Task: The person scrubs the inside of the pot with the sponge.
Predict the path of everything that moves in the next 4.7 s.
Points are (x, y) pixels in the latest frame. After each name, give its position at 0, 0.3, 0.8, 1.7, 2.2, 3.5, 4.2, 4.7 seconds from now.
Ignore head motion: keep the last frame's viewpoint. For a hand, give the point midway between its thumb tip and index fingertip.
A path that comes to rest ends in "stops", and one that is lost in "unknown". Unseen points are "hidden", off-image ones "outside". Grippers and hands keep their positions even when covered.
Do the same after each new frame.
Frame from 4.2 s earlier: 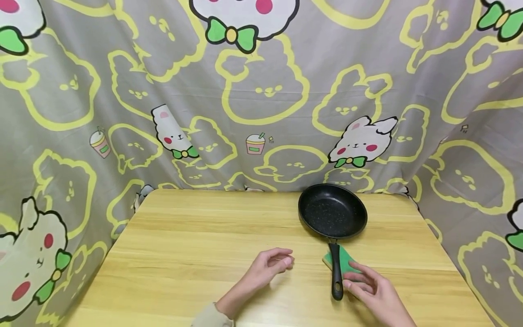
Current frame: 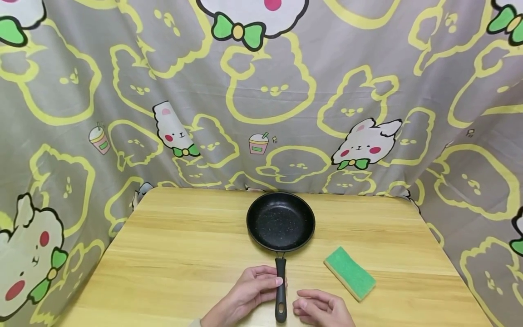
green and yellow sponge: (351, 273) (351, 273) (351, 273) (347, 270) (345, 267) (315, 235) (301, 228) (287, 229)
right hand: (298, 300) (312, 286) (330, 272) (339, 272) (339, 267) (313, 237) (298, 230) (285, 231)

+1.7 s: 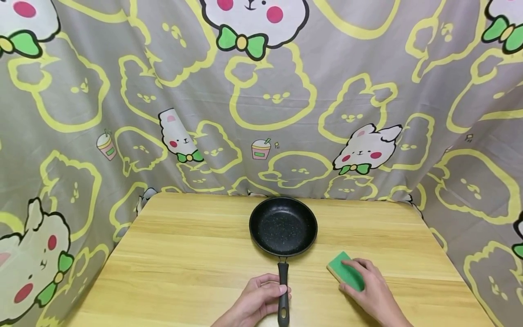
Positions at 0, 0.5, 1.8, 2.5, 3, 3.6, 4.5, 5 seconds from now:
green and yellow sponge: (350, 274) (347, 271) (318, 239) (303, 232) (290, 232) (277, 238) (273, 238) (270, 234)
right hand: (342, 276) (341, 271) (316, 240) (300, 234) (288, 234) (274, 240) (269, 239) (268, 233)

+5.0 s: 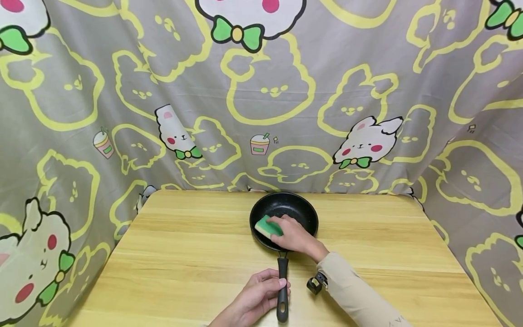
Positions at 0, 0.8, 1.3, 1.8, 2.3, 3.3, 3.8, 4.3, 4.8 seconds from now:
green and yellow sponge: (270, 230) (265, 226) (263, 222) (263, 216) (265, 212) (277, 208) (283, 208) (287, 210) (291, 213)
right hand: (268, 229) (260, 223) (257, 219) (258, 214) (262, 210) (276, 210) (282, 211) (287, 213) (290, 218)

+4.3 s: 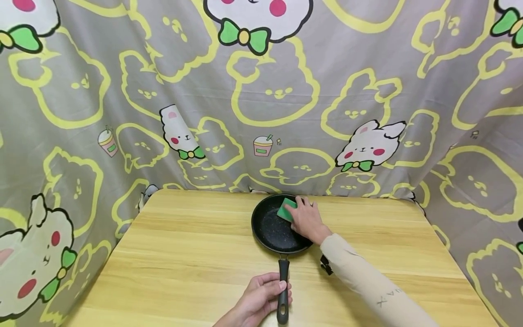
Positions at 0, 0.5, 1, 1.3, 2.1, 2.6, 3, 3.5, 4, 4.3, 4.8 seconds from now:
green and yellow sponge: (288, 212) (293, 215) (294, 219) (295, 222) (295, 227) (293, 231) (291, 234) (288, 237) (284, 242) (282, 243) (279, 244)
right hand: (289, 215) (292, 219) (294, 223) (295, 226) (296, 230) (294, 233) (292, 236) (288, 240) (283, 243) (280, 245) (276, 246)

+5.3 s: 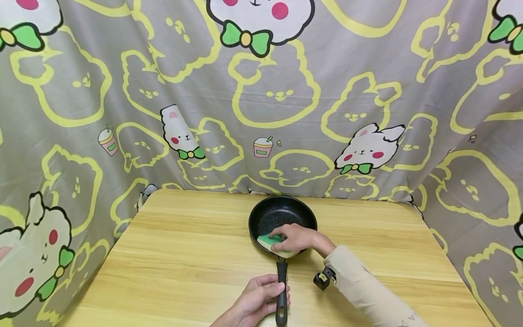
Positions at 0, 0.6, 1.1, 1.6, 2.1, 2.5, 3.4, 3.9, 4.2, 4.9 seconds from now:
green and yellow sponge: (275, 244) (270, 241) (267, 239) (265, 236) (264, 235) (264, 233) (265, 227) (266, 224) (267, 222) (272, 219)
right hand: (270, 244) (265, 241) (262, 237) (259, 234) (258, 232) (258, 230) (260, 225) (262, 224) (265, 223) (270, 222)

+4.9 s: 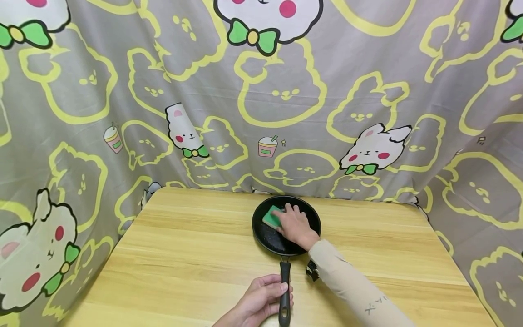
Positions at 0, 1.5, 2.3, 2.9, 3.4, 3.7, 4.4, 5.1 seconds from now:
green and yellow sponge: (275, 219) (288, 219) (293, 221) (295, 227) (295, 232) (295, 235) (295, 242) (288, 246)
right hand: (274, 221) (287, 222) (294, 226) (296, 232) (296, 235) (297, 237) (295, 245) (288, 249)

